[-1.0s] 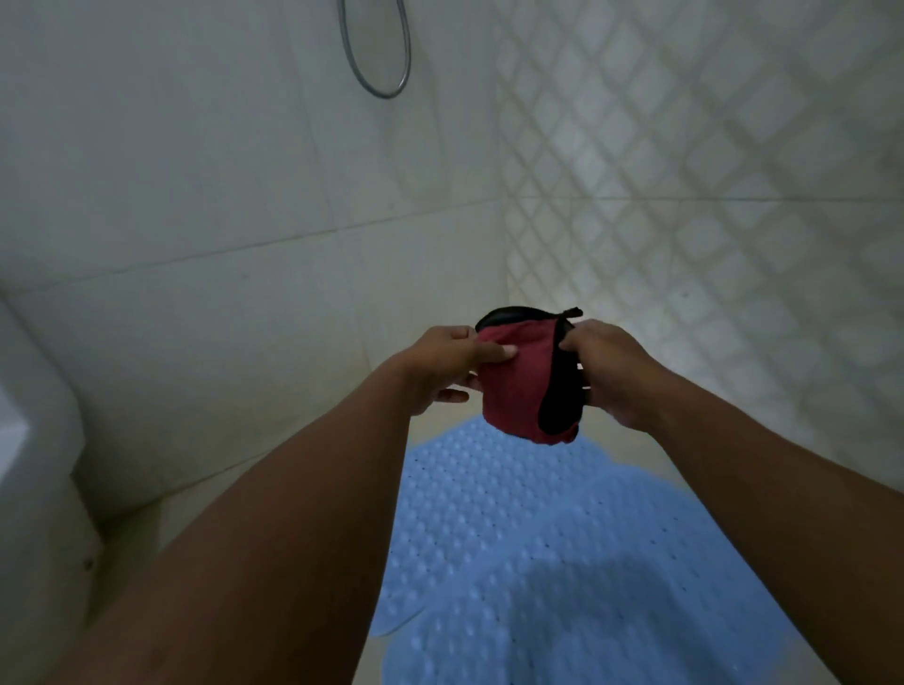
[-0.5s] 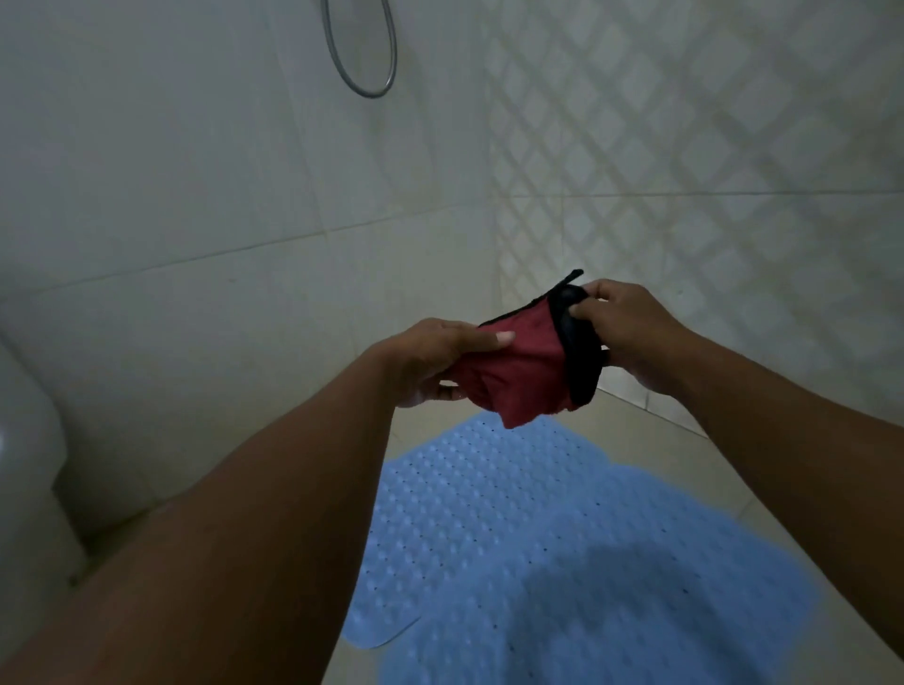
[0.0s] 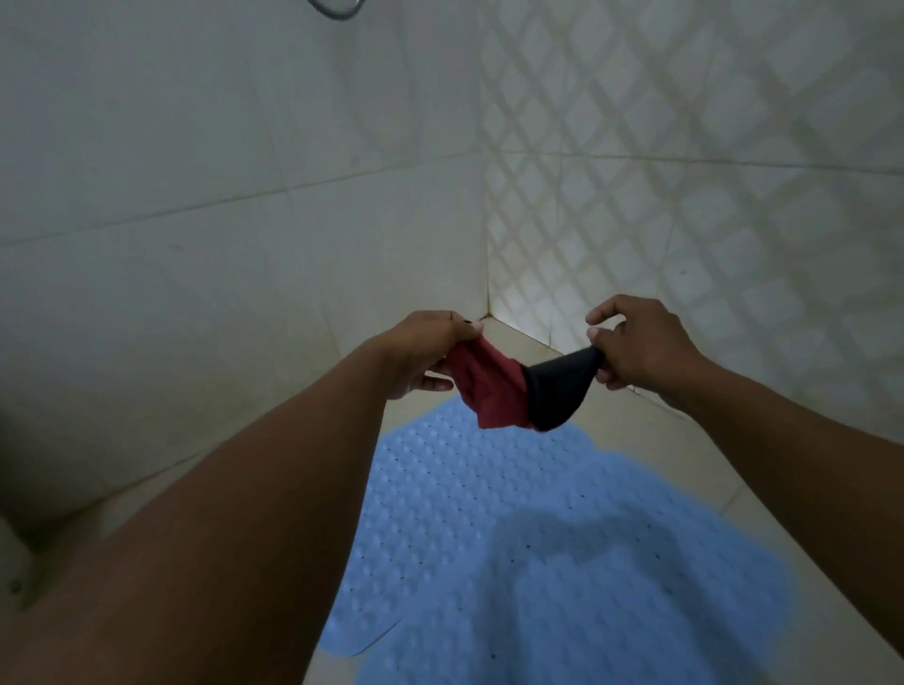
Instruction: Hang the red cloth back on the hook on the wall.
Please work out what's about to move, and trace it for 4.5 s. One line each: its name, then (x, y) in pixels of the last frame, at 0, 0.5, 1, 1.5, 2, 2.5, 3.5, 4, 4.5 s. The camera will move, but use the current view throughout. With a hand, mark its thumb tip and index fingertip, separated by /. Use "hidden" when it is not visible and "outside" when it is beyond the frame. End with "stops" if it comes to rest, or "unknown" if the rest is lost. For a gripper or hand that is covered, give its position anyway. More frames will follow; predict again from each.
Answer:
red cloth with black trim: (520, 390) outside hidden hidden hidden hidden hidden hidden hidden
left hand: (480, 329)/(475, 345) outside unknown
right hand: (593, 330)/(591, 327) outside unknown

